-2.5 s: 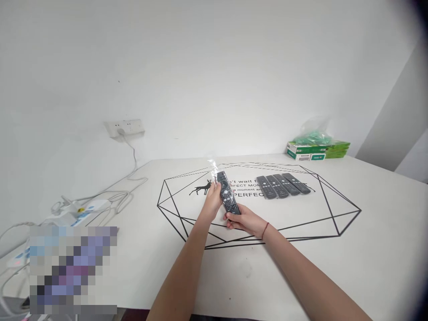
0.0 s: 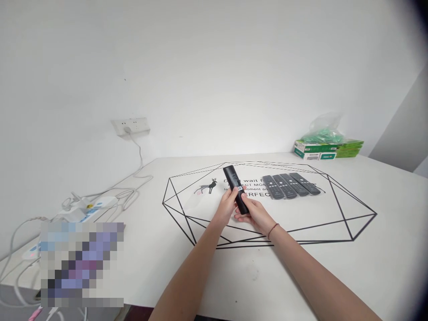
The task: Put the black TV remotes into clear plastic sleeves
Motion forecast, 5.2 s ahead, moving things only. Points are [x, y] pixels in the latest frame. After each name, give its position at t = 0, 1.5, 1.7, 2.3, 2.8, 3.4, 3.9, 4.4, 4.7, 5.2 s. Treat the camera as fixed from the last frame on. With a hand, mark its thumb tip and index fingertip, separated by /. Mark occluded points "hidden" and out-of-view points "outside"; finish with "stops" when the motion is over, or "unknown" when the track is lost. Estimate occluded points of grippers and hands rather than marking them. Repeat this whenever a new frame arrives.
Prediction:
black TV remote: [235, 188] [220, 193] [217, 189] [214, 185] [210, 189] stops
black TV remote: [272, 187] [272, 187] [272, 187] [272, 187] [272, 187] [272, 187] [270, 186] [265, 193] [254, 193] [237, 181]
black battery cover: [242, 206] [244, 210] [240, 211] [230, 215] [202, 209] [202, 205] stops
clear plastic sleeve: [272, 187] [272, 187] [272, 187] [272, 187] [272, 187] [272, 187] [270, 186] [265, 194] [256, 201] [238, 192]
left hand: [237, 188]/[243, 188] [220, 202]/[217, 198] [217, 198]/[215, 193] [210, 188]/[209, 189] [198, 190]/[201, 195] [200, 191]/[202, 196] [204, 187]/[208, 192] [241, 198]/[243, 203] [247, 197]/[249, 207] [234, 183]/[241, 183]
right hand: [242, 194]/[237, 203] [238, 208]/[241, 201] [238, 214]/[237, 203] [233, 224]/[226, 214] [206, 216]/[204, 209] [205, 211]/[203, 208] [268, 192]/[276, 190] [263, 206]/[272, 203] [252, 199]/[256, 203] [238, 203]/[237, 206]

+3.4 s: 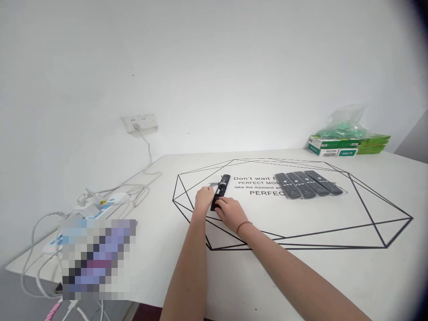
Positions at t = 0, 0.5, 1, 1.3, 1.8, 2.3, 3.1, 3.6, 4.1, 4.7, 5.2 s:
black TV remote: [287, 185] [285, 184] [280, 191] [269, 191] [251, 179] [244, 191] [251, 193] [251, 194] [252, 192] [252, 185] [253, 186]
clear plastic sleeve: [287, 185] [285, 184] [280, 193] [272, 200] [253, 190] [239, 180] [208, 188] [209, 189] [209, 183] [209, 189] [209, 189]
left hand: [210, 188]/[213, 193] [215, 184]/[219, 190] [255, 197]/[256, 202] [262, 195]/[263, 206] [248, 181]/[255, 180] [236, 175]/[241, 173] [205, 185]/[204, 180] [212, 188]/[209, 184] [222, 183]/[221, 181] [255, 187]/[258, 194] [255, 188]/[259, 190]
right hand: [217, 209]/[215, 206] [284, 191]/[291, 189] [278, 206]/[287, 202] [268, 198]/[272, 202] [253, 203]/[252, 205] [249, 212]/[249, 211] [255, 207]/[258, 206] [253, 208]/[257, 207] [263, 191]/[258, 203] [255, 196]/[254, 199] [258, 192]/[254, 200]

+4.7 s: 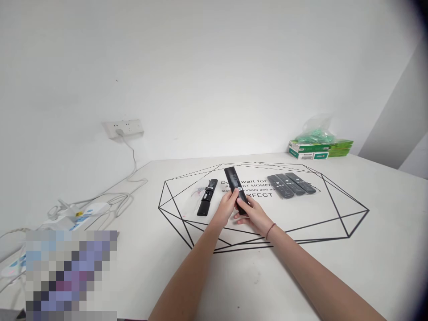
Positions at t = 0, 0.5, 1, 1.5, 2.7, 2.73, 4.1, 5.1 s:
black TV remote: [236, 189] [237, 190] [227, 189] [230, 199] [219, 189] stops
black TV remote: [280, 186] [280, 186] [280, 186] [280, 186] [280, 186] [280, 186] [276, 186] [246, 189]
black battery cover: [243, 207] [243, 207] [250, 203] [248, 206] [231, 212] [230, 212] [213, 210] [213, 210]
clear plastic sleeve: [280, 186] [280, 186] [280, 186] [280, 186] [280, 186] [280, 186] [276, 186] [247, 194]
left hand: [238, 191]/[242, 197] [239, 191]/[243, 193] [229, 190]/[229, 195] [228, 199]/[224, 202] [219, 196]/[215, 195] [218, 195]/[214, 194] [201, 195]/[200, 193] [198, 195]/[192, 191]
right hand: [238, 199]/[238, 202] [241, 195]/[238, 203] [244, 201]/[244, 203] [248, 201]/[251, 204] [230, 219]/[229, 213] [229, 220]/[228, 213] [276, 195]/[283, 190] [245, 196]/[245, 196]

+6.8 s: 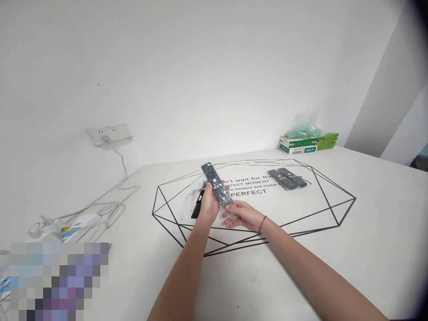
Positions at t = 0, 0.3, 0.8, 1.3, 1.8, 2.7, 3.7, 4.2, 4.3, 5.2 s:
black TV remote: [217, 185] [220, 198] [233, 196] [232, 195] [231, 189] [228, 190] [225, 197] [221, 192] stops
black battery cover: hidden hidden hidden hidden [238, 207] [236, 209] [245, 209] [230, 220] [227, 220] [238, 197]
clear plastic sleeve: [217, 187] [209, 179] [183, 195] [187, 185] [186, 193] stops
left hand: [210, 182]/[221, 181] [204, 178]/[214, 174] [183, 177]/[184, 182] [199, 181]/[194, 177] [228, 189]/[234, 194] [224, 189]/[230, 190] [225, 212]/[225, 211] [215, 198]/[217, 198] [210, 195]/[214, 196] [212, 199]/[216, 200]
right hand: [226, 207]/[226, 210] [225, 212]/[221, 211] [234, 207]/[236, 206] [234, 195]/[234, 203] [231, 195]/[232, 200] [229, 197]/[228, 204] [240, 213]/[239, 203] [228, 225]/[225, 211] [224, 227]/[221, 212] [237, 199]/[238, 191]

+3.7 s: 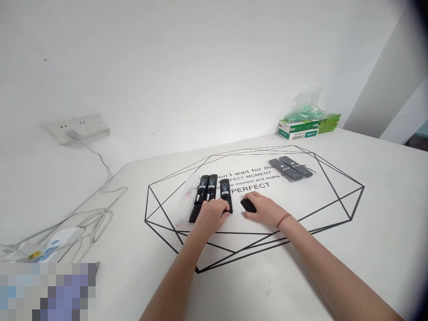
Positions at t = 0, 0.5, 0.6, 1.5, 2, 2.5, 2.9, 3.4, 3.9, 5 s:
black TV remote: [226, 195] [221, 190] stops
black TV remote: [286, 169] [286, 169] [286, 169] [286, 169] [286, 169] [286, 169] [286, 169] [286, 169] [282, 169] [218, 180]
black battery cover: [248, 205] [233, 219] [229, 220] [239, 193] [226, 209] [220, 217] [220, 214] stops
clear plastic sleeve: [286, 169] [286, 169] [286, 169] [286, 169] [286, 169] [286, 169] [286, 169] [286, 169] [282, 169] [218, 182]
left hand: [228, 214]/[228, 213] [215, 199]/[218, 198] [209, 197]/[213, 196] [212, 200]/[217, 200] [204, 202]/[211, 200] [196, 200]/[203, 199] [194, 219]/[193, 214] [197, 219]/[197, 213] unknown
right hand: [244, 214]/[243, 201] [233, 230]/[228, 214] [229, 233]/[224, 215] [240, 198]/[240, 187] [232, 209]/[224, 211] [225, 222]/[217, 218] [217, 226]/[215, 217] [218, 225]/[215, 205] [273, 178]/[279, 169] [226, 209]/[233, 214]

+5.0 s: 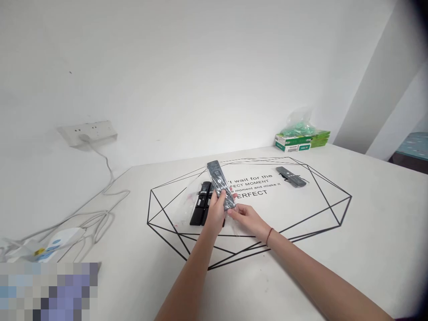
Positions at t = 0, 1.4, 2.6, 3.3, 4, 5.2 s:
black TV remote: [220, 185] [232, 195] [241, 185] [229, 182] [239, 203] [232, 195]
black battery cover: hidden hidden [247, 200] [252, 202] [256, 204] [231, 217]
clear plastic sleeve: [221, 186] [190, 195] [188, 201] stops
left hand: [226, 189]/[227, 185] [188, 194]/[184, 187] [244, 186]/[246, 187] [233, 185]/[234, 184] [244, 220]/[242, 218] [218, 200]/[220, 203]
right hand: [229, 210]/[234, 217] [237, 216]/[240, 212] [246, 192]/[244, 198] [247, 198]/[247, 198] [253, 202]/[253, 196] [231, 228]/[229, 213]

